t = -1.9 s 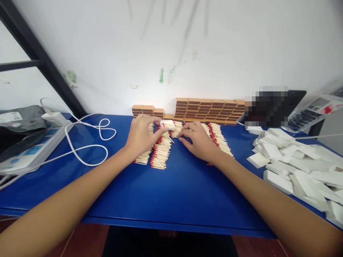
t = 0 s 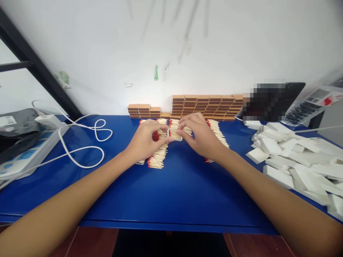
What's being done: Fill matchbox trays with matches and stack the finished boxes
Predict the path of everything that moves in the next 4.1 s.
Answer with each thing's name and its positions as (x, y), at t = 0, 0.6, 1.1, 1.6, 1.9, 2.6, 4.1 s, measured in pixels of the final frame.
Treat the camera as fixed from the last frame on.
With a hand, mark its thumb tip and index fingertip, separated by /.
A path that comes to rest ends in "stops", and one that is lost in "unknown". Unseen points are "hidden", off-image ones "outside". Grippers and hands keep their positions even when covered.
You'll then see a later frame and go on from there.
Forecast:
white matchbox tray: (174, 133) (167, 125) (166, 127) (174, 134) (174, 134) (167, 127) (166, 125)
left hand: (175, 138)/(169, 133) (165, 129)/(162, 125) (165, 130)/(161, 126) (177, 141)/(170, 135) (177, 140)/(170, 134) (166, 131)/(162, 126) (165, 129)/(161, 126)
right hand: (179, 131)/(179, 133) (176, 138)/(176, 140) (181, 135)/(183, 139) (178, 134)/(180, 137) (178, 135)/(179, 137) (179, 141)/(182, 144) (182, 139)/(177, 142)

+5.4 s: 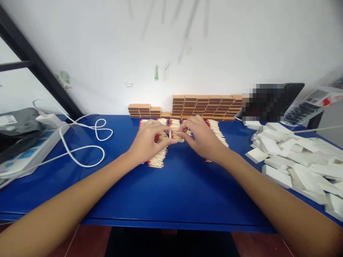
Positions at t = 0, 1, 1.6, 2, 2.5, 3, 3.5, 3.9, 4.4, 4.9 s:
white matchbox tray: (176, 135) (170, 128) (172, 133) (177, 137) (171, 129) (171, 129) (171, 131) (176, 136) (171, 129) (171, 130)
left hand: (178, 141)/(172, 133) (169, 133)/(165, 126) (172, 138)/(167, 131) (179, 141)/(173, 136) (170, 134)/(165, 129) (170, 134)/(165, 129) (170, 135)/(165, 131) (179, 140)/(172, 134) (171, 134)/(165, 129) (170, 135)/(165, 129)
right hand: (178, 132)/(181, 136) (190, 134)/(191, 138) (185, 131)/(188, 134) (181, 132)/(183, 135) (188, 134)/(189, 136) (185, 136)/(187, 137) (185, 132)/(188, 135) (178, 135)/(179, 136) (187, 133)/(188, 136) (188, 134)/(189, 137)

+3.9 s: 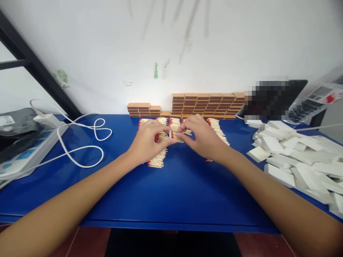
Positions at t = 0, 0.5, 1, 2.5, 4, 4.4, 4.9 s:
white matchbox tray: (176, 136) (171, 128) (171, 129) (172, 130) (174, 131) (172, 128) (169, 124)
red-tipped match: hidden hidden hidden hidden (184, 150) (184, 150) (181, 164)
left hand: (179, 139)/(172, 134) (171, 133)/(165, 129) (170, 134)/(165, 128) (172, 134)/(166, 129) (174, 137)/(168, 130) (171, 133)/(166, 126) (168, 128)/(163, 125)
right hand: (178, 134)/(179, 135) (187, 132)/(188, 135) (188, 133)/(189, 137) (188, 132)/(189, 134) (191, 128)/(192, 133) (184, 148)/(177, 150) (181, 165)/(184, 166)

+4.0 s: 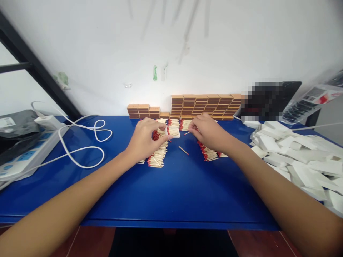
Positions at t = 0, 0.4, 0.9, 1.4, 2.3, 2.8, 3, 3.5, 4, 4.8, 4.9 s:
white matchbox tray: (173, 131) (171, 128) (169, 125) (169, 125) (172, 130) (173, 132) (173, 132) (172, 128) stops
red-tipped match: (183, 150) (183, 150) (181, 163) (186, 136) hidden hidden hidden hidden hidden hidden hidden
left hand: (173, 137)/(167, 130) (170, 133)/(165, 127) (167, 129)/(163, 125) (168, 129)/(163, 125) (173, 139)/(168, 130) (176, 140)/(170, 131) (176, 140)/(170, 131) (173, 133)/(167, 128) (170, 130)/(166, 125) stops
right hand: (190, 128)/(191, 133) (183, 148)/(176, 150) (181, 164)/(183, 165) (188, 135)/(190, 137) (178, 132)/(180, 135) (177, 134)/(179, 138) (176, 135)/(178, 137) (179, 130)/(180, 134) (188, 129)/(189, 133) (187, 133)/(189, 136) (188, 133)/(190, 136)

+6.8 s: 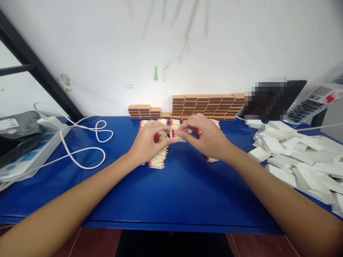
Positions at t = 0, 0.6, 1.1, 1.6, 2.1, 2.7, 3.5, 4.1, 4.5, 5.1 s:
white matchbox tray: (177, 135) (176, 130) (182, 125) (192, 113) (192, 113) (190, 116) (182, 121) (181, 125) stops
orange matchbox sleeve: (166, 115) (166, 115) (166, 115) (163, 113) (164, 112) (163, 113) (166, 120) (169, 121) (169, 122) (176, 124)
left hand: (179, 141)/(173, 134) (174, 134)/(170, 130) (162, 119)/(161, 113) (161, 115)/(160, 112) (161, 112)/(160, 113) (163, 114)/(161, 113) (165, 125)/(165, 123) (163, 127)/(165, 124) (161, 126)/(165, 124) (169, 130)/(171, 127)
right hand: (179, 133)/(180, 136) (177, 136)/(178, 128) (182, 132)/(188, 126) (193, 120)/(199, 116) (192, 121)/(198, 116) (190, 123)/(198, 120) (179, 127)/(190, 125) (178, 133)/(188, 128) (179, 133)/(188, 127) (176, 133)/(185, 127)

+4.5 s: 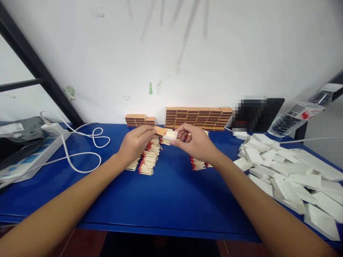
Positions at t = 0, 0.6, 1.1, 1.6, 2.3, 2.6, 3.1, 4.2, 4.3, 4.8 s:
white matchbox tray: (170, 135) (171, 135) (166, 141) hidden hidden hidden hidden hidden hidden hidden
orange matchbox sleeve: (160, 131) (165, 133) (162, 140) (159, 140) (151, 117) (150, 117) stops
left hand: (153, 135)/(157, 132) (160, 138)/(162, 136) (170, 142)/(163, 131) (169, 144)/(162, 131) (130, 123)/(125, 117) (134, 125)/(129, 120) (135, 125)/(131, 121) (134, 122)/(133, 115) (134, 122)/(133, 115) (138, 121)/(139, 116)
right hand: (169, 141)/(177, 136) (165, 141)/(175, 136) (166, 147)/(167, 140) (167, 146)/(164, 139) (150, 118)/(152, 116) (152, 119)/(154, 123) (152, 122)/(156, 124) (179, 111)/(180, 110) (195, 113)/(197, 117) (228, 134)/(235, 135)

